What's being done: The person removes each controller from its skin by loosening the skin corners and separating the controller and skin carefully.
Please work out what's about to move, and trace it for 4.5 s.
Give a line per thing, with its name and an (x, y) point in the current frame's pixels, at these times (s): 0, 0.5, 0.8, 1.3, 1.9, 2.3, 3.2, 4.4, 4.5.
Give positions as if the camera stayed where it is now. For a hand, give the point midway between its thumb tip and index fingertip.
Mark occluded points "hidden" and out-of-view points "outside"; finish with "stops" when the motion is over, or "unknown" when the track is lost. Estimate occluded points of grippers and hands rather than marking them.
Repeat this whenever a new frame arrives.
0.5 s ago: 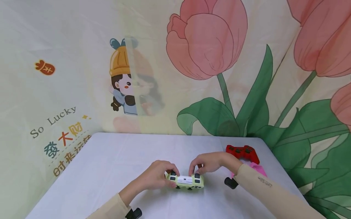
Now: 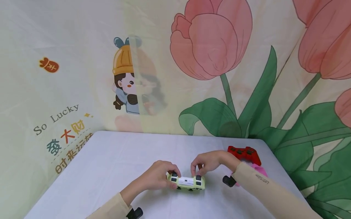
white game controller: (186, 182) (186, 181) (186, 180) (186, 179) (188, 176) stops
light green silicone controller skin: (186, 186) (185, 185) (186, 184) (185, 183) (187, 181) stops
left hand: (177, 184) (178, 183) (178, 182) (177, 180) (178, 176) stops
right hand: (195, 177) (193, 178) (194, 174) (199, 173) (203, 175) (202, 175) (196, 172) stops

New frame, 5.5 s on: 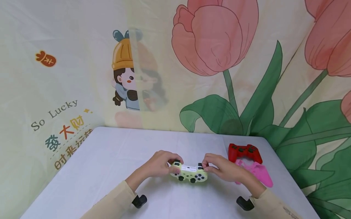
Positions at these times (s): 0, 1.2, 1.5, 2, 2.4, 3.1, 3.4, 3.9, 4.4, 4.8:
left hand: (180, 170) (181, 162) stops

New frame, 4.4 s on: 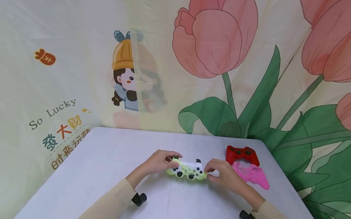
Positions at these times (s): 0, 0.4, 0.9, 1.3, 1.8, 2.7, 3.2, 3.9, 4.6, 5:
white game controller: (187, 168) (187, 169) (186, 169) (186, 169) (186, 170) (188, 176) stops
light green silicone controller skin: (186, 172) (186, 172) (186, 173) (185, 173) (186, 174) (188, 180) (188, 181) stops
left hand: (179, 163) (179, 163) (179, 163) (179, 163) (179, 167) (183, 177) (180, 179) (180, 176) (178, 177) (175, 178)
right hand: (205, 176) (205, 168) (193, 164) (189, 166) (190, 168) (193, 178) stops

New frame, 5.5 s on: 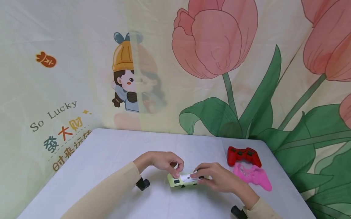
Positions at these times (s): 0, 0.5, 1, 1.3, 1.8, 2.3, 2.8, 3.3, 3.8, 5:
white game controller: (187, 179) (187, 175) (187, 174) (187, 174) (188, 174) (188, 172) stops
light green silicone controller skin: (187, 183) (187, 178) (187, 177) (187, 177) (187, 177) (187, 176) stops
left hand: (176, 176) (174, 167) (170, 167) (171, 168) (171, 168) (171, 165) (177, 163) (179, 169) (179, 169) (176, 166)
right hand: (194, 182) (192, 175) (191, 173) (191, 173) (192, 172) (191, 171) (191, 170) stops

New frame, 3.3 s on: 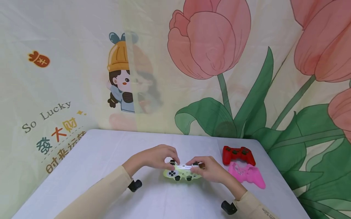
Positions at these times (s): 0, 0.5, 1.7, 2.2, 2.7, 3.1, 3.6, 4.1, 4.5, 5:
white game controller: (183, 171) (183, 170) (183, 170) (183, 169) (183, 167) (183, 167) (183, 165) stops
left hand: (175, 168) (175, 169) (172, 165) (166, 168) (168, 167) (167, 165) (168, 163) (168, 162) (164, 168) (164, 169)
right hand: (187, 168) (187, 168) (187, 167) (187, 167) (187, 165) (186, 163) (186, 161) (188, 160) stops

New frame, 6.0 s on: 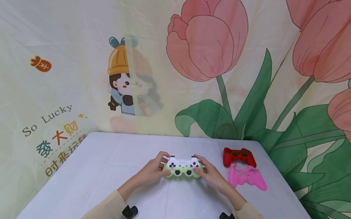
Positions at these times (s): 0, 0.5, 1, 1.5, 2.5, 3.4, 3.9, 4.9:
white game controller: (183, 165) (183, 165) (182, 167) (180, 174) (175, 178) stops
light green silicone controller skin: (183, 170) (183, 170) (182, 171) (179, 179) (175, 183) stops
left hand: (170, 166) (170, 165) (169, 165) (166, 173) (162, 177) stops
right hand: (192, 163) (193, 165) (194, 168) (191, 174) (187, 177) (182, 178) (182, 180) (181, 181)

